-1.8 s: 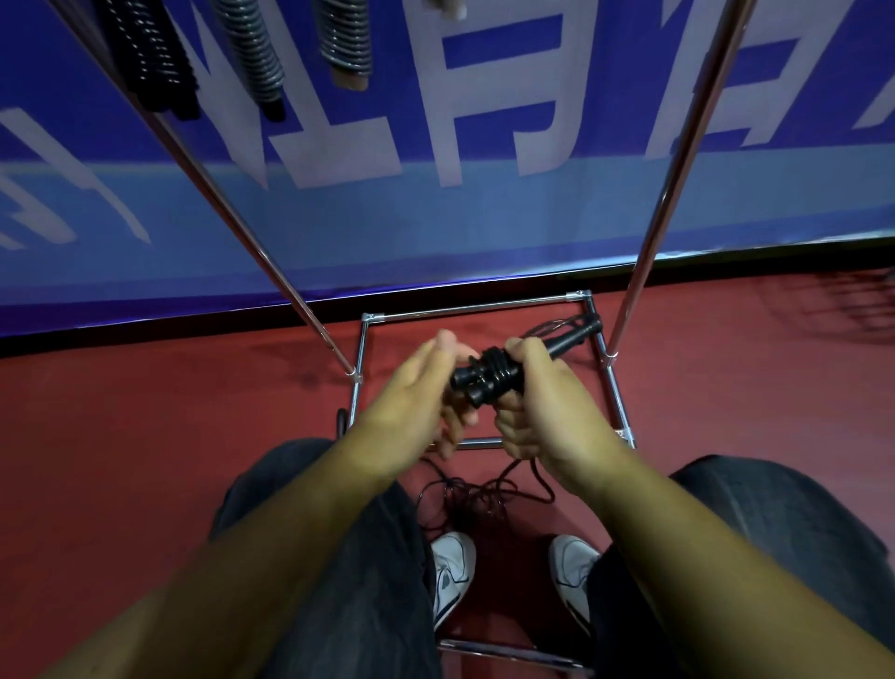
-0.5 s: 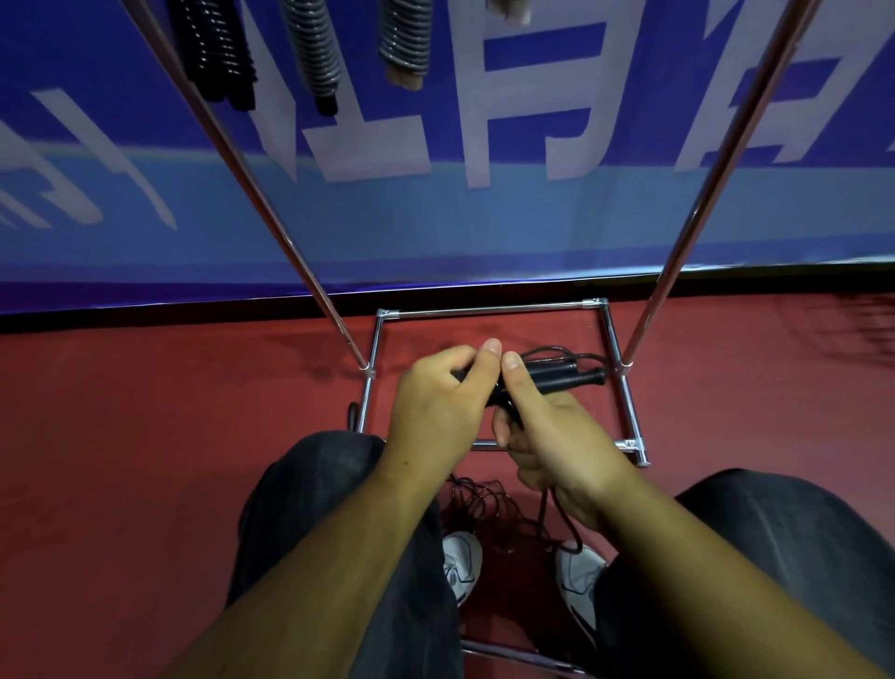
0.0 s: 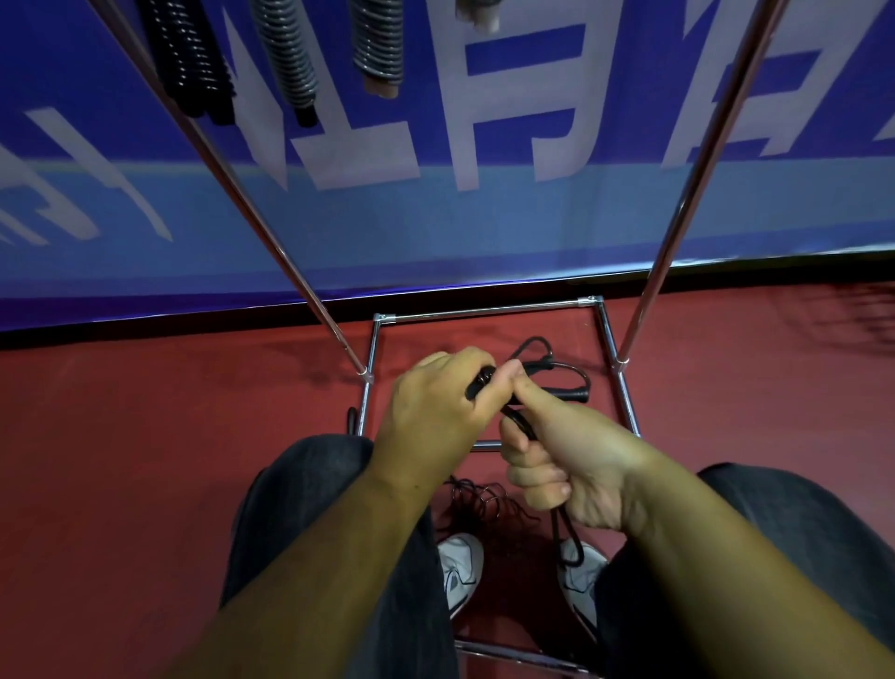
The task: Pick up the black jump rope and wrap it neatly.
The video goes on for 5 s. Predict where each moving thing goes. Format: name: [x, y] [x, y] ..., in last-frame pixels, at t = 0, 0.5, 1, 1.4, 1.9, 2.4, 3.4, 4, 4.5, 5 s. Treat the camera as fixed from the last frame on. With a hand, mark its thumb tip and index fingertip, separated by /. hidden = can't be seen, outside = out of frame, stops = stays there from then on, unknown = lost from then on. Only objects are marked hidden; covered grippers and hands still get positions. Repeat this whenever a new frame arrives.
black jump rope: [516, 384] [534, 391] [550, 396] [552, 371] [539, 374] [520, 386] [484, 375] [522, 382] [531, 389] [518, 377]
left hand: [509, 361]/[487, 379] [545, 388]/[498, 380] [547, 429]/[541, 381] [490, 367]/[512, 368] [475, 374]/[515, 370] [450, 375]/[481, 396] [457, 349]/[477, 371] [527, 396]/[516, 371] [508, 385]/[527, 376] [509, 381]/[512, 358]
right hand: [508, 356]/[523, 440] [523, 345]/[556, 436] [540, 373]/[548, 414] [536, 351]/[542, 403] [522, 357]/[508, 404] [496, 370]/[494, 419] [477, 403]/[473, 412] [512, 338]/[538, 437] [518, 341]/[551, 440] [520, 343]/[517, 438]

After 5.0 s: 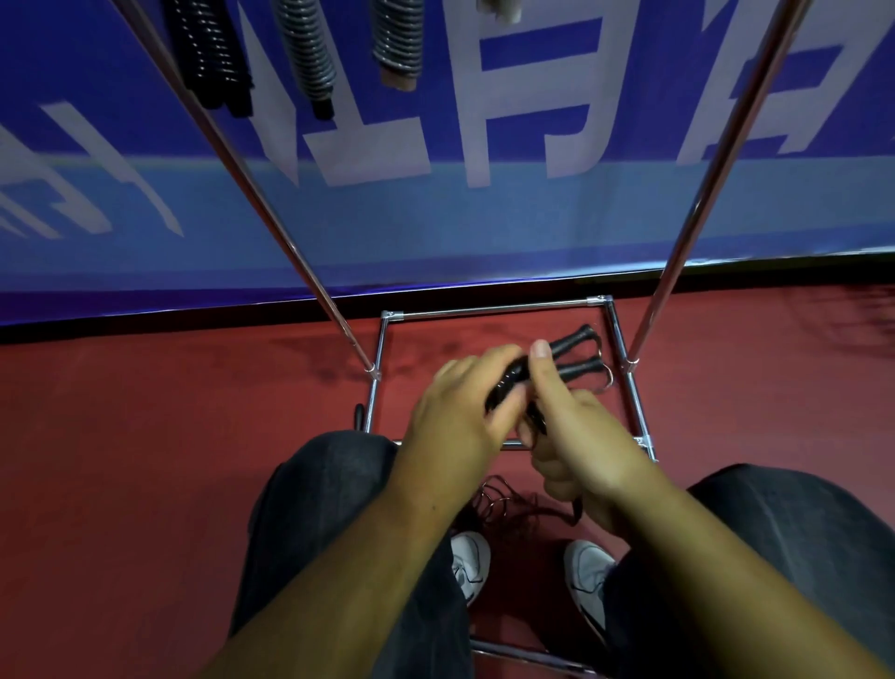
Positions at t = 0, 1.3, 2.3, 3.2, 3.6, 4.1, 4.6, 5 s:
black jump rope: [534, 374] [546, 388] [538, 386] [565, 370] [547, 383] [512, 369] [542, 386] [553, 389]
left hand: [525, 378]/[527, 355] [505, 348]/[545, 365] [476, 337]/[536, 379] [526, 393]/[527, 353] [539, 402]/[545, 375] [510, 385]/[516, 364] [533, 410]/[546, 362] [517, 425]/[544, 370]
right hand: [537, 340]/[533, 435] [522, 363]/[519, 429] [522, 370]/[481, 384] [551, 339]/[543, 406] [526, 357]/[520, 423] [515, 358]/[510, 423] [537, 339]/[562, 428] [544, 368]/[557, 418]

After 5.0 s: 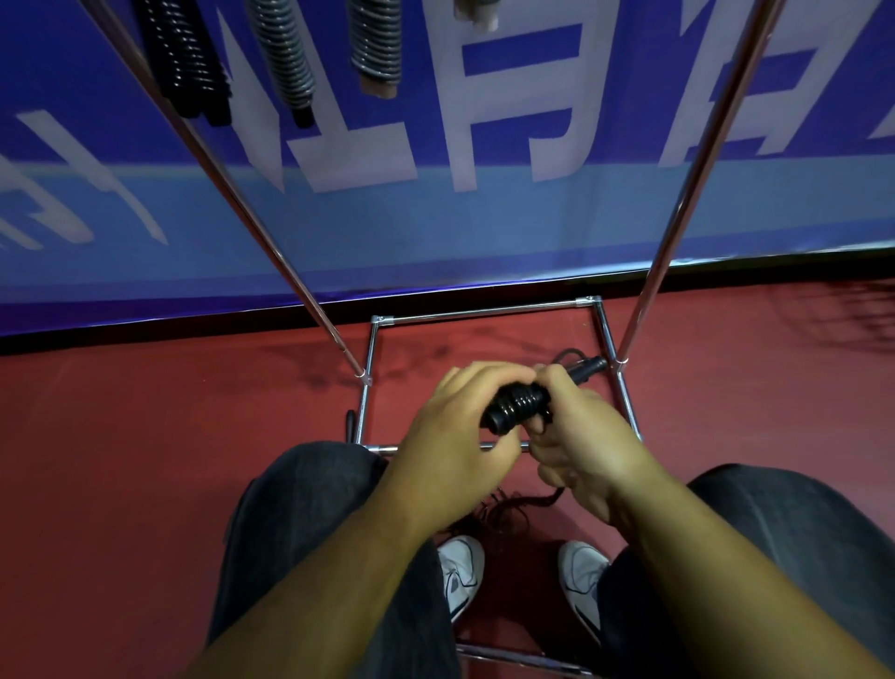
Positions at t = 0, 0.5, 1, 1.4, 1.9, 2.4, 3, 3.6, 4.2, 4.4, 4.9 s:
black jump rope: [540, 393] [532, 386] [516, 377] [504, 368] [535, 391] [540, 376] [511, 373] [500, 362] [554, 367] [549, 371] [537, 360]
left hand: [505, 429]/[530, 374] [509, 409]/[506, 356] [495, 406]/[508, 364] [496, 392]/[495, 343] [510, 416]/[529, 379] [505, 376]/[523, 369] [508, 399]/[503, 360] [501, 383]/[490, 339] [517, 400]/[502, 351] [515, 405]/[512, 359] [501, 384]/[503, 351]
right hand: [531, 373]/[544, 422] [519, 359]/[520, 439] [496, 400]/[503, 429] [505, 397]/[507, 438] [526, 362]/[545, 424] [536, 356]/[544, 402] [511, 361]/[523, 412] [526, 349]/[505, 434] [559, 344]/[557, 404] [553, 351]/[545, 405] [540, 351]/[522, 408]

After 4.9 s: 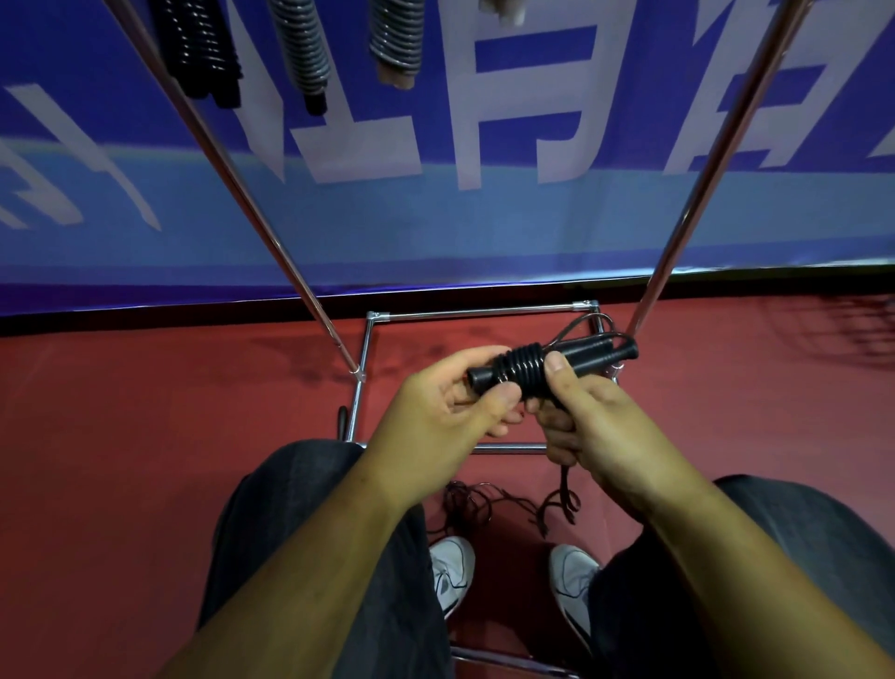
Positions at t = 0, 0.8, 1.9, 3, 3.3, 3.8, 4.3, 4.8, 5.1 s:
black jump rope: [548, 364] [522, 381] [532, 384] [542, 364] [526, 380] [513, 368] [514, 366] [558, 369] [551, 373]
left hand: [511, 387]/[513, 353] [523, 402]/[521, 344] [523, 407]/[527, 316] [483, 363]/[523, 365] [511, 364]/[536, 362] [525, 373]/[529, 358] [511, 389]/[518, 349] [514, 388]/[510, 343] [515, 394]/[513, 350]
right hand: [552, 355]/[531, 412] [513, 373]/[506, 449] [528, 352]/[543, 430] [552, 352]/[532, 411] [522, 371]/[514, 426] [523, 363]/[530, 443] [539, 346]/[512, 431] [564, 339]/[551, 399] [556, 350]/[538, 397]

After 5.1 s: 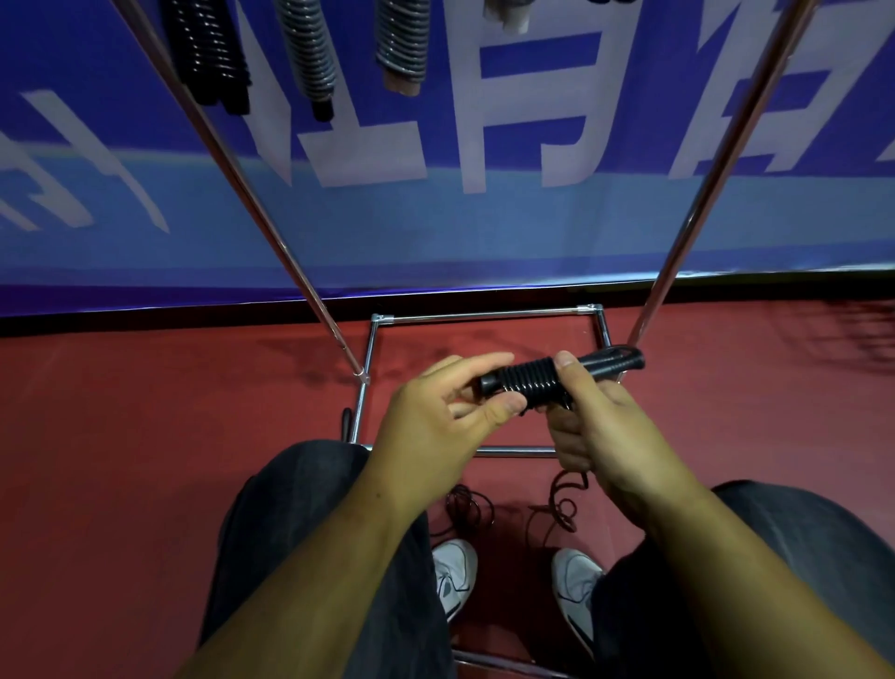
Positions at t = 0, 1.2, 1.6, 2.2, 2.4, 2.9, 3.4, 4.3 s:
black jump rope: [554, 377] [535, 375] [519, 382] [527, 390] [526, 389] [519, 383] [520, 385] [495, 360]
left hand: [517, 397]/[516, 353] [503, 362]/[522, 340] [512, 402]/[522, 362] [515, 412]/[536, 355] [512, 406]/[529, 355] [503, 399]/[527, 352] [509, 387]/[509, 352] [503, 379]/[497, 332]
right hand: [558, 353]/[540, 400] [542, 350]/[526, 402] [522, 376]/[563, 441] [538, 354]/[562, 437] [541, 364]/[531, 432] [532, 364]/[525, 430] [529, 365]/[513, 431] [515, 401]/[499, 423]

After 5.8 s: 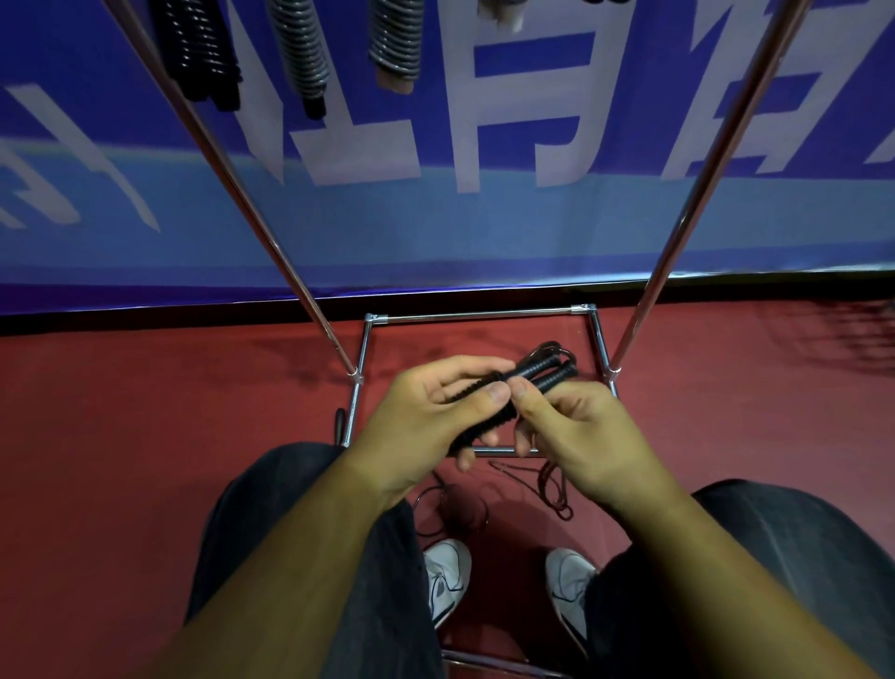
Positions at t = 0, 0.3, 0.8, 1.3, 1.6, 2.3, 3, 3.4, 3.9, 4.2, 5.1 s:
black jump rope: [509, 399] [486, 374] [502, 385] [502, 378] [509, 380] [518, 390] [496, 372] [499, 373] [512, 384] [520, 387] [490, 365]
left hand: [500, 394]/[513, 372] [478, 367]/[487, 353] [491, 386]/[498, 366] [505, 385]/[502, 359] [510, 400]/[509, 363] [487, 351]/[516, 366] [493, 372]/[501, 350] [498, 383]/[504, 353] [513, 401]/[519, 367] [519, 398]/[528, 365] [495, 378]/[506, 348]
right hand: [515, 378]/[516, 443] [521, 375]/[495, 419] [518, 420]/[510, 440] [523, 409]/[519, 441] [521, 380]/[514, 432] [529, 355]/[532, 426] [517, 384]/[497, 414] [506, 407]/[523, 442] [522, 353]/[541, 425] [536, 357]/[550, 417] [515, 406]/[506, 429]

